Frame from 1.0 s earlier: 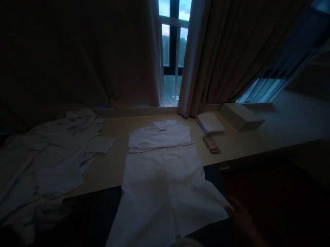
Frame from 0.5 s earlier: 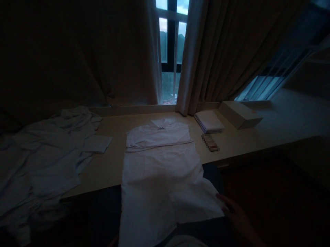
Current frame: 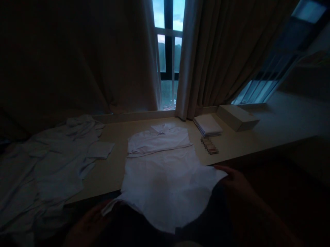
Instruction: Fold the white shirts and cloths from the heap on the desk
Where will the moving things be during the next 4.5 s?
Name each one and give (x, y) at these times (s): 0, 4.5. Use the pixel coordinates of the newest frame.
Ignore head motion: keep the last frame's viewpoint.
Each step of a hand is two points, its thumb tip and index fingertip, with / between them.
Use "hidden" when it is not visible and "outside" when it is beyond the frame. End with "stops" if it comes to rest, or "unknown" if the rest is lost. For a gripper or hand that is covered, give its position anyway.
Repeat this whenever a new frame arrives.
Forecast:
white collared shirt: (164, 173) (161, 161)
right hand: (219, 180)/(214, 167) (196, 154)/(195, 153)

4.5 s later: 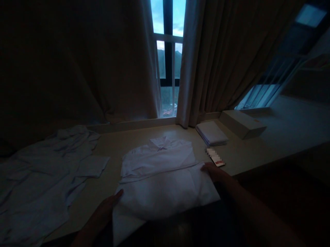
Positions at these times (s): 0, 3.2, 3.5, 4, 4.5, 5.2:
white collared shirt: (162, 180) (156, 158) (156, 159) (157, 159) (156, 163) (158, 164)
left hand: (125, 194)/(127, 195) (125, 178)/(117, 178) (127, 185)/(115, 182) (122, 182)/(119, 181) (115, 188)/(115, 185) (118, 191)/(116, 187)
right hand: (202, 169)/(202, 168) (195, 161)/(196, 162) (197, 159)/(196, 161) (198, 158)/(199, 162) (201, 170)/(203, 172) (204, 165)/(205, 170)

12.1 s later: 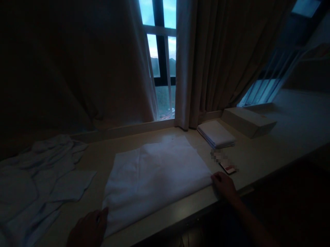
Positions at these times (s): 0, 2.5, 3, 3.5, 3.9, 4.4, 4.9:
white collared shirt: (155, 178) (157, 179) (158, 180) (158, 180) (158, 178) (162, 177) (160, 182)
right hand: (213, 176)/(213, 179) (216, 180)/(217, 178) (217, 180)/(217, 175) (218, 181)/(217, 176) (218, 180)/(219, 176) stops

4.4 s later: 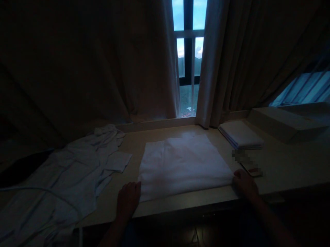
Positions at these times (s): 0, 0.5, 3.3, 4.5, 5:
white collared shirt: (183, 166) (182, 170) (182, 175) (181, 179) (179, 173)
left hand: (141, 186)/(139, 190) (139, 191)/(137, 198) (145, 166)/(144, 169) unknown
right hand: (236, 177)/(235, 176) (236, 176)/(233, 176) (220, 154)/(221, 156) (216, 145)/(218, 148) (208, 139)/(212, 144)

